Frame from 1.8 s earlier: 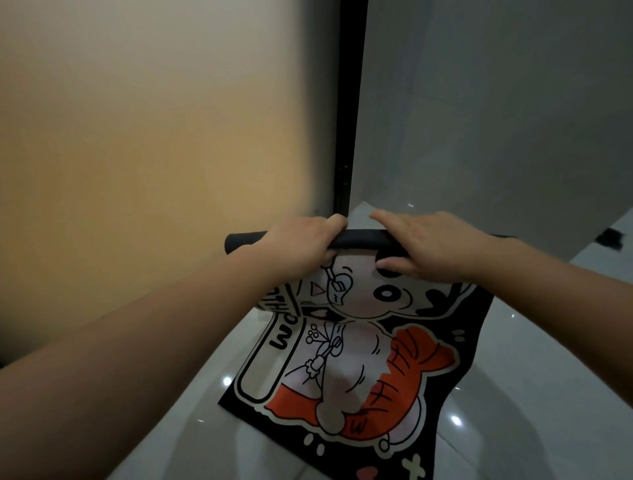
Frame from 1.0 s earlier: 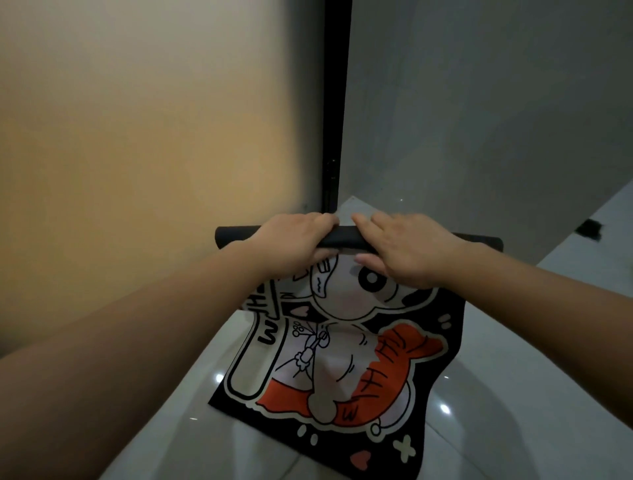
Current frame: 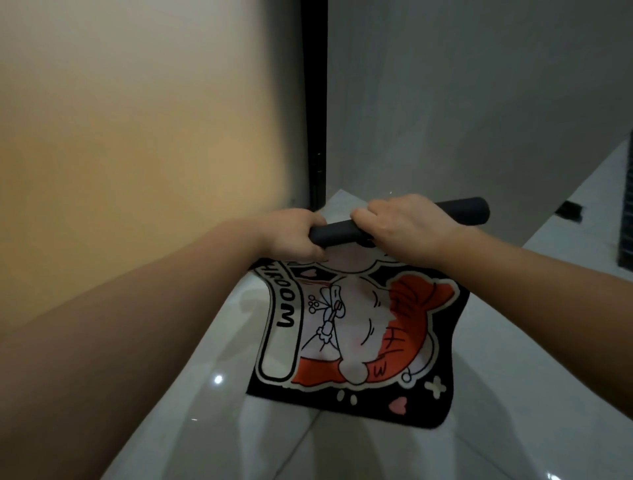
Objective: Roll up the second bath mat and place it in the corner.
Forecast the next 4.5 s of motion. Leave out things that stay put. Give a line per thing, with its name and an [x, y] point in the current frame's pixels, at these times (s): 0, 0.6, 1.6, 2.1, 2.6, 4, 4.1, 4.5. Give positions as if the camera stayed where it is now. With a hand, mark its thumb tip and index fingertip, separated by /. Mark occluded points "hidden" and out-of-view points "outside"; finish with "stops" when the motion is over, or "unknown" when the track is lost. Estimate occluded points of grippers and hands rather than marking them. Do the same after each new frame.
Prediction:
black cartoon-print bath mat: [351, 297] [340, 293] [348, 273] [342, 263] [345, 252] [340, 262] stops
left hand: [325, 255]/[324, 244] [342, 247]/[336, 226] [335, 252]/[332, 230] [320, 238]/[323, 231] [328, 263]/[329, 222] [315, 249]/[322, 235] [321, 247]/[329, 233] [333, 287]/[330, 227]
right hand: [375, 229]/[366, 222] [375, 258]/[371, 252] [368, 243]/[364, 238] [358, 258]/[350, 231] [366, 233]/[364, 225] [354, 280]/[348, 223] [353, 288]/[350, 257] [367, 247]/[364, 240]

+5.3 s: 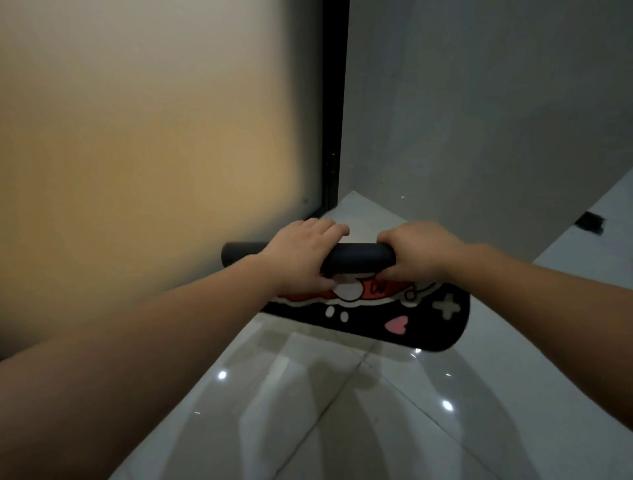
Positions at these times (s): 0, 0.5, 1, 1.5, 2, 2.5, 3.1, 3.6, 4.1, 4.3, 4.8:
black cartoon-print bath mat: [351, 263] [350, 262] [351, 266] [343, 259] [357, 262] [384, 264] [383, 279] [369, 266] [372, 262] [376, 266] [242, 324]
left hand: [340, 281]/[346, 229] [335, 275]/[332, 254] [350, 288]/[340, 232] [336, 262]/[334, 241] [347, 285]/[347, 257] [388, 287]/[384, 255] [403, 293]/[378, 260] [387, 276]/[367, 243] [394, 269]/[376, 235] [397, 271]/[382, 240] [270, 332]/[278, 296]
right hand: [375, 272]/[382, 257] [370, 278]/[369, 243] [376, 260]/[377, 247] [376, 286]/[366, 259] [385, 263]/[373, 244] [428, 277]/[412, 249] [363, 183]/[367, 186] [353, 194]/[344, 159] [331, 213]/[335, 175] [332, 218]/[341, 183] [278, 277]/[266, 256]

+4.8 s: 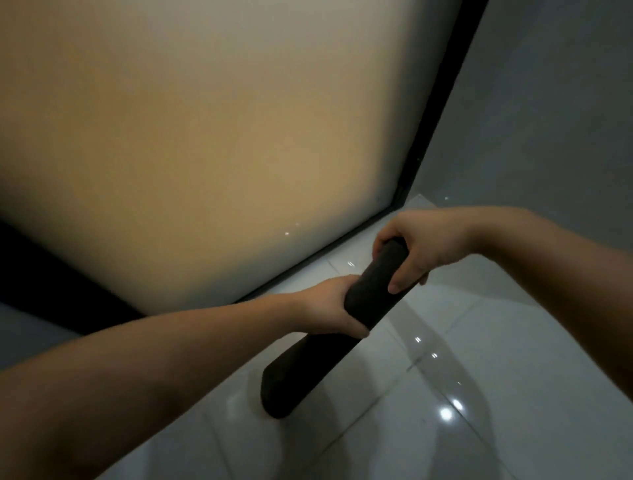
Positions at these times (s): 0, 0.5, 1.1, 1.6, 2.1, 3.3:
black cartoon-print bath mat: [341, 322] [153, 381] outside outside outside outside
left hand: [362, 333]/[369, 300] [175, 388]/[174, 354] outside outside outside outside
right hand: [388, 290]/[374, 266] [195, 336]/[194, 325] outside outside outside outside

